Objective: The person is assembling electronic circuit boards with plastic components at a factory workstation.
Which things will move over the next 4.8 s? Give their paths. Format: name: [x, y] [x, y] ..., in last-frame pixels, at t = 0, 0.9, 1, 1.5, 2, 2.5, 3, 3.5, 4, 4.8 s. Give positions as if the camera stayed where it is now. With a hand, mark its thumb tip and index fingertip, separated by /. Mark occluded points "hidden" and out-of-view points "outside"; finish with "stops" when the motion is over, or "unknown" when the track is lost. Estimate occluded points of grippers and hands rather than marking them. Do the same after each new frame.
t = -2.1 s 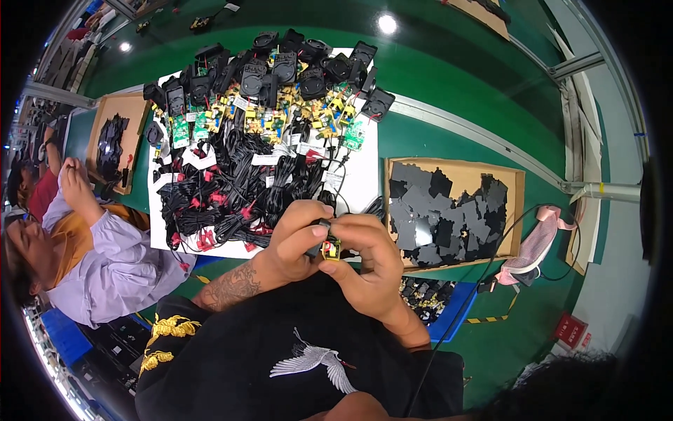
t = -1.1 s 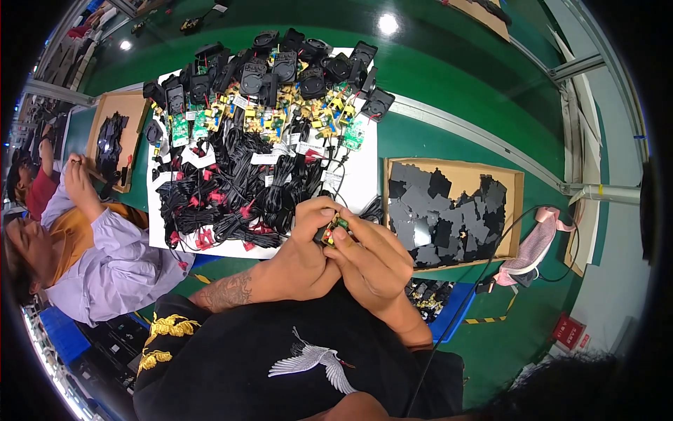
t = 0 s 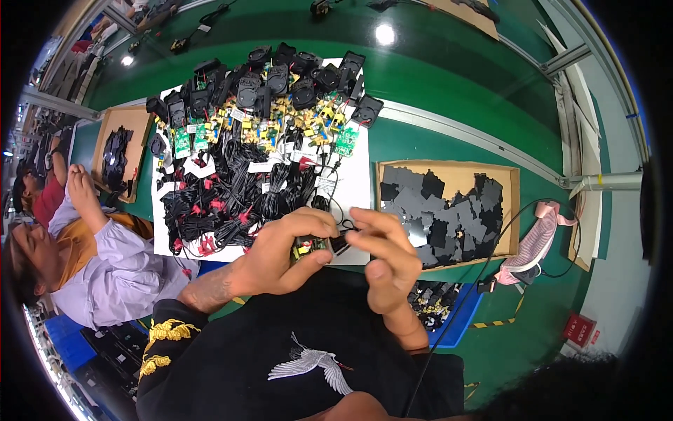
black adapter housing with circuit board and cable: [311, 248] outside [323, 24] [236, 32] stops
black adapter housing with circuit board and cable: hidden hidden hidden hidden [246, 82] [171, 145] [240, 251] [254, 268] [255, 217] [308, 208]
black plastic insulating sheet: hidden hidden hidden hidden hidden hidden hidden hidden [414, 207] [428, 203]
left hand: [331, 256]/[325, 226] [378, 7]/outside [334, 18]/[319, 18] [305, 62]/[283, 57] [263, 107]/[254, 93] [150, 117]/[113, 129] [226, 243]/[200, 223] [245, 289]/[260, 258] [251, 222]/[255, 209] [316, 219]/[321, 198]
right hand: [368, 267]/[347, 235] [401, 254]/[398, 245] [398, 255]/[395, 246] [386, 255]/[385, 247] [372, 256]/[371, 250] [326, 254]/[337, 222] [289, 278]/[291, 209] [286, 257]/[285, 237] [410, 207]/[426, 197] [413, 202]/[446, 167]

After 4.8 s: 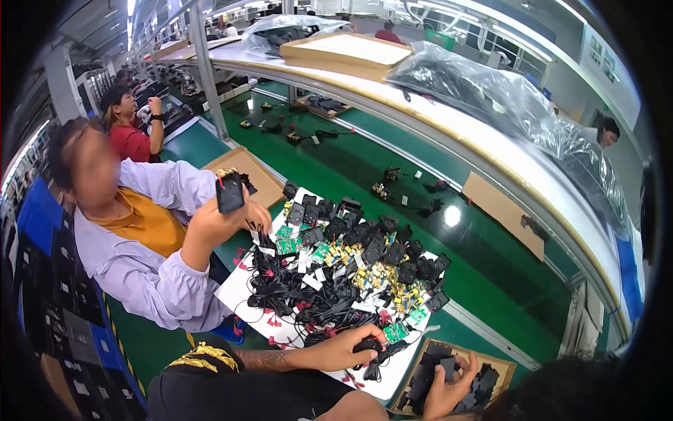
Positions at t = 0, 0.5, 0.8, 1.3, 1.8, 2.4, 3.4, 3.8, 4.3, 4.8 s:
black adapter housing with circuit board and cable: [372, 345] [381, 340] [381, 340] [373, 339] [330, 351] [371, 329] [413, 388] [443, 363] [487, 377] [486, 377]
black plastic insulating sheet: [448, 370] hidden hidden hidden hidden hidden hidden [477, 389] [497, 387] [482, 388]
left hand: [375, 355]/[383, 343] [388, 353]/[388, 341] [390, 353]/[390, 341] [373, 354]/[374, 341] [334, 354]/[337, 346] [377, 331]/[371, 324] [431, 374]/[424, 373] [441, 395]/[456, 356] outside/[503, 357] [461, 420]/[499, 363]
right hand: [439, 367]/[469, 350] [389, 365]/[418, 339] [386, 360]/[418, 334] [368, 412]/[395, 418] [424, 404]/[435, 413] outside outside [492, 388]/[498, 380] [507, 388]/[513, 372] [497, 391]/[514, 371]

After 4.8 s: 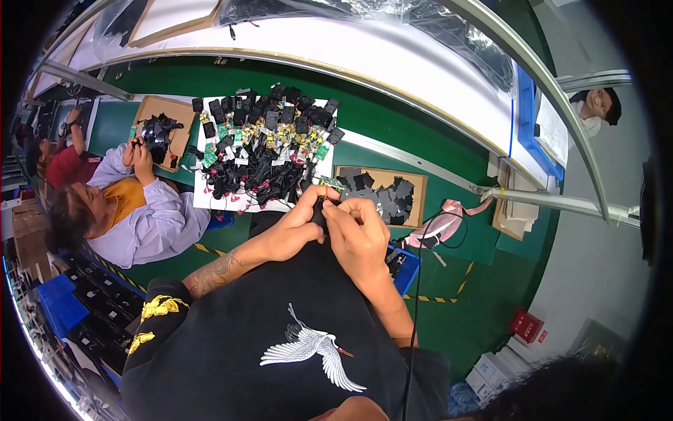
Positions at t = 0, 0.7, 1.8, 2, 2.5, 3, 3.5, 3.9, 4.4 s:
black adapter housing with circuit board and cable: [322, 207] [318, 231] [311, 211] [314, 210] [316, 215] [314, 215] [315, 215] [319, 215] [322, 206]
left hand: [319, 233]/[336, 196] [323, 226]/[332, 230] [315, 200]/[319, 182] [320, 209]/[324, 188] [327, 210]/[327, 190] [323, 210]/[317, 195] [322, 210]/[313, 201] [329, 213]/[321, 200] [323, 220]/[330, 195]
right hand: [331, 216]/[332, 206] [329, 246]/[330, 190] [308, 223]/[321, 205] [308, 224]/[323, 207] [312, 223]/[326, 206] [313, 224]/[324, 210] [312, 227]/[325, 206] [316, 224]/[333, 212] [319, 218]/[330, 203]

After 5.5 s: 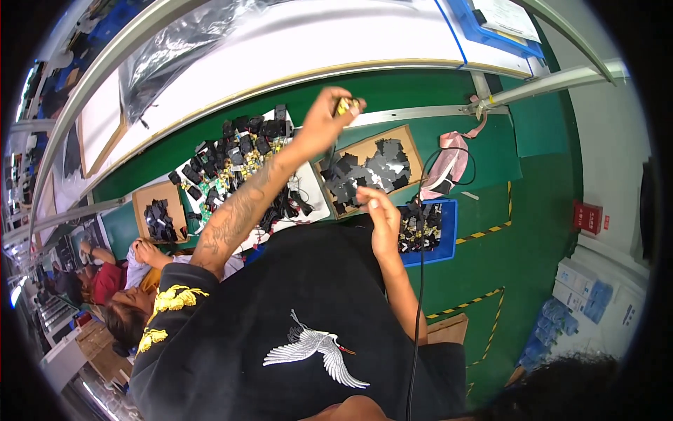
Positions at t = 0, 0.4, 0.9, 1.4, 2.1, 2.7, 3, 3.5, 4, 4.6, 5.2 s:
black adapter housing with circuit board and cable: [346, 106] [276, 103] [253, 110] stops
black adapter housing with circuit board and cable: [298, 136] [298, 136] [301, 134] [278, 189] [271, 239] [278, 226] [272, 232] [270, 228] [271, 258] [266, 227] [265, 236]
black plastic insulating sheet: hidden hidden hidden hidden [368, 180] [318, 218] [292, 228] [290, 226] hidden hidden hidden
left hand: [353, 109]/[347, 95] [276, 99]/[271, 103] [294, 147]/[305, 138] [274, 193]/[275, 174] [277, 228]/[284, 229] [305, 241]/[302, 206] [301, 247]/[303, 205] [295, 236]/[300, 209] [293, 248]/[305, 246] [271, 213]/[271, 201] [294, 220]/[280, 207]
right hand: [371, 199]/[359, 191] [361, 216]/[360, 207] [345, 205]/[346, 195] [297, 204]/[296, 181] [366, 186]/[374, 175] [321, 219]/[322, 198] [301, 228]/[291, 214] [304, 229]/[291, 221] [311, 245]/[291, 220] [295, 232]/[292, 209] [290, 241]/[285, 222]

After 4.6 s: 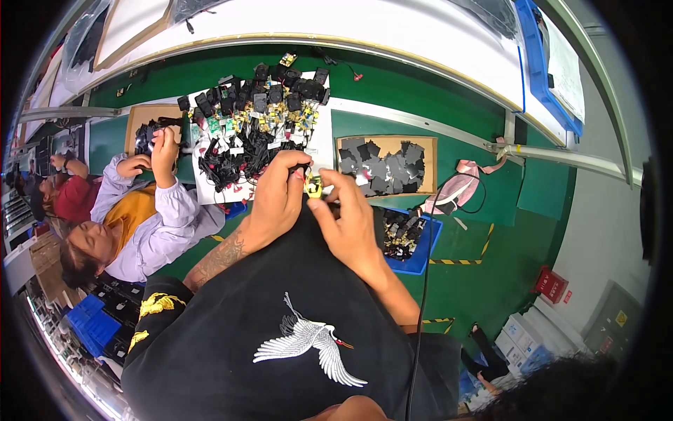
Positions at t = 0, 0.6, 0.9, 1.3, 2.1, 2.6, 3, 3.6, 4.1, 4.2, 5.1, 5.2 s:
black adapter housing with circuit board and cable: [312, 185] [307, 195] [311, 195] [314, 197] [317, 195] [317, 198] [322, 195] [318, 188] [311, 181] [315, 179] hidden hidden
left hand: [297, 173]/[306, 160] [317, 188]/[315, 170] [319, 188]/[313, 170] [329, 194]/[321, 173] [330, 195]/[318, 172] [328, 194]/[313, 178] [332, 191]/[322, 178] [328, 201]/[323, 167] [320, 186]/[320, 164] [321, 183]/[323, 165] [393, 70]/[385, 60] [359, 56]/[353, 44]
right hand: [317, 202]/[323, 176] [309, 208]/[315, 187] [313, 206]/[325, 190] [313, 207]/[321, 191] [314, 206]/[322, 186] [315, 205]/[323, 185] [323, 200]/[332, 187] [320, 200]/[324, 180] [321, 203]/[326, 171] [336, 196]/[342, 166] [394, 210]/[397, 204] [388, 211]/[392, 205]

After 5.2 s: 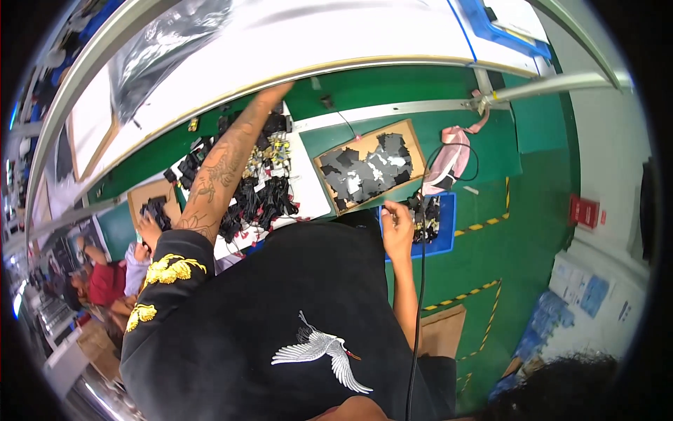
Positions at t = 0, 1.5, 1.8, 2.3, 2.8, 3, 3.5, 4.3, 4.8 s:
black adapter housing with circuit board and cable: hidden [280, 126] [277, 127] [298, 160] [249, 206] [244, 214] [267, 242] [277, 224] [294, 223]
black plastic insulating sheet: hidden hidden hidden hidden hidden hidden hidden [371, 185] [316, 220]
left hand: [307, 73]/[298, 62] [295, 150]/[288, 143] [287, 146]/[286, 140] [289, 169]/[280, 154] [260, 215]/[250, 192] [242, 226]/[213, 190] [263, 243]/[268, 237] [279, 219]/[282, 209] [313, 228]/[302, 206]
right hand: [384, 211]/[386, 204] [363, 230]/[366, 220] [361, 227]/[363, 216] [351, 217]/[352, 206] [283, 221]/[280, 195] [286, 229]/[284, 205] [296, 203]/[296, 191] [370, 185]/[376, 185] [320, 226]/[317, 197]

